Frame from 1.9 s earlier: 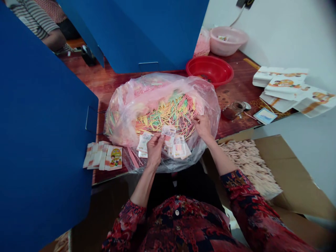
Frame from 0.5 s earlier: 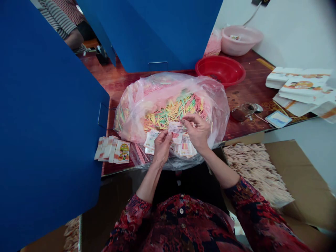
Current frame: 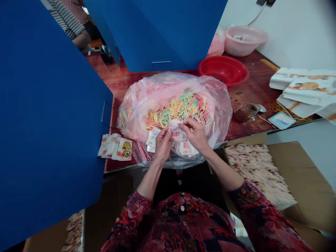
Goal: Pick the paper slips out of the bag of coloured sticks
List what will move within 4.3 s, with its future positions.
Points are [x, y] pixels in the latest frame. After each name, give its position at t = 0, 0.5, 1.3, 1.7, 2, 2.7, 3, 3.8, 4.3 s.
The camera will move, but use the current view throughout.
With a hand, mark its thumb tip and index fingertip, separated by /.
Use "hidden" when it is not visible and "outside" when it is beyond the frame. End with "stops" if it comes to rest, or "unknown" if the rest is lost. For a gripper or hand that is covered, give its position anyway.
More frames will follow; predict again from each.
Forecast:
small printed sachet: [177, 130] [178, 132] [182, 142] [186, 143] stops
small printed sachet: hidden hidden [157, 138] [156, 137] [157, 141] [167, 134] [170, 130] stops
left hand: [173, 129]/[173, 128] [178, 132]/[176, 130] [153, 136]/[150, 132] [149, 132]/[150, 132] [152, 133]/[153, 130] [163, 129]/[163, 134] [164, 128]/[166, 132] stops
right hand: [180, 124]/[182, 126] [183, 125]/[186, 129] [186, 135]/[184, 134] [184, 132]/[183, 129] [168, 130]/[166, 126] [167, 124]/[172, 130] [198, 107]/[192, 108] [195, 106]/[190, 107] [195, 108]/[194, 110]

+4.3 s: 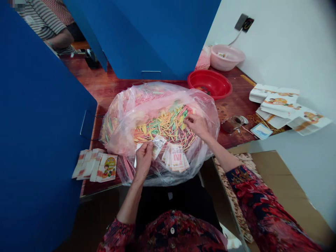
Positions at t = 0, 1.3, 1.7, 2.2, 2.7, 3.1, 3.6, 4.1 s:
small printed sachet: [158, 145] [164, 145] [164, 149] [166, 149] [165, 144] [175, 149] hidden hidden
small bunch of coloured sticks: [184, 123] [180, 127] [170, 140] hidden hidden hidden hidden hidden
left hand: [152, 143]/[155, 146] [158, 143]/[161, 146] [159, 145]/[162, 147] [161, 146]/[162, 145] [159, 146]/[158, 143] [166, 149]/[166, 147] [178, 160]/[168, 151] [179, 165]/[171, 154]
right hand: [185, 121]/[184, 122] [181, 123]/[183, 123] [172, 137]/[173, 138] [166, 141]/[164, 140] [168, 141]/[174, 143] [175, 142]/[177, 144] [179, 155]/[184, 148] [181, 161]/[183, 152]

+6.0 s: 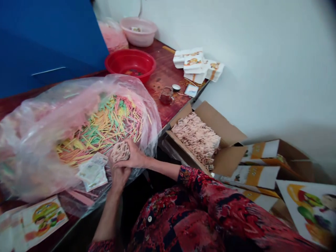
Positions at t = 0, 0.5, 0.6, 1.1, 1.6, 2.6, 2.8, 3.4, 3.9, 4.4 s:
stack of filled sachets: [121, 152] [145, 147] [161, 145] [215, 145] [220, 152] [211, 159] [213, 158] [211, 159] hidden hidden
right hand: [112, 169]/[118, 143] [146, 156]/[134, 142] [162, 150]/[153, 140] [218, 148]/[214, 142] [227, 154]/[222, 151] [214, 160]/[208, 155] [217, 159]/[212, 154] [213, 157]/[208, 157] [215, 147]/[212, 148] [147, 149]/[146, 151]

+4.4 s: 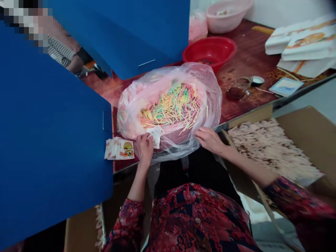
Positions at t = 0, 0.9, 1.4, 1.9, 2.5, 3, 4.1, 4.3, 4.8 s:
small printed sachet: [155, 135] [155, 135] [152, 132] [152, 131] [161, 114] [154, 121] [156, 130] [162, 128] [169, 129]
small bunch of coloured sticks: hidden hidden hidden hidden [170, 131] [173, 128] [172, 131] [176, 126] [170, 119]
left hand: [152, 137]/[151, 134] [151, 130]/[151, 131] [149, 130]/[149, 132] [150, 131]/[150, 133] [158, 111]/[165, 116] [154, 118]/[153, 118] [155, 126]/[157, 127] [159, 127]/[160, 125] [167, 129]/[167, 127]
right hand: [196, 136]/[194, 138] [189, 122]/[187, 124] [174, 111]/[180, 111] unknown

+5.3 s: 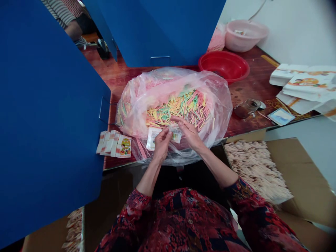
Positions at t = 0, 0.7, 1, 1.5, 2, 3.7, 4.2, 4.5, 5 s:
small printed sachet: hidden hidden [154, 136] [157, 138] [156, 139] [155, 116] [162, 108] [165, 104] [178, 98]
left hand: [173, 131]/[172, 128] [174, 133]/[173, 132] [167, 138]/[167, 136] [152, 138]/[150, 138] [153, 137]/[154, 138] [153, 115]/[157, 121] [160, 108]/[163, 111] [164, 104]/[166, 107] [177, 98]/[178, 103]
right hand: [179, 121]/[172, 121] [176, 129]/[179, 132] [178, 129]/[179, 133] [179, 131]/[179, 127] [158, 133]/[159, 133] [182, 111]/[181, 112] [186, 111]/[186, 112] [184, 110]/[187, 112] [174, 109]/[178, 112]

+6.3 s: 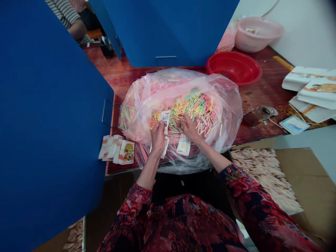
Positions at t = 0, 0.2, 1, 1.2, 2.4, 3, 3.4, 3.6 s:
small printed sachet: [165, 121] [169, 127] [181, 137] [181, 137] [185, 141] [184, 146] [184, 149] [184, 149]
small bunch of coloured sticks: [180, 124] [183, 123] [186, 126] [184, 128] hidden hidden hidden hidden
left hand: [164, 119]/[165, 125] [167, 126]/[169, 131] [177, 136]/[179, 136] [178, 135]/[179, 135] [167, 141]/[167, 138] [155, 144]/[152, 145] [152, 142]/[150, 143] [152, 142]/[151, 141]
right hand: [181, 122]/[179, 115] [184, 118]/[186, 110] [186, 116]/[188, 116] [183, 121]/[183, 122] [185, 130]/[185, 134] [175, 145]/[175, 144] [175, 134]/[174, 130] [173, 133]/[173, 127]

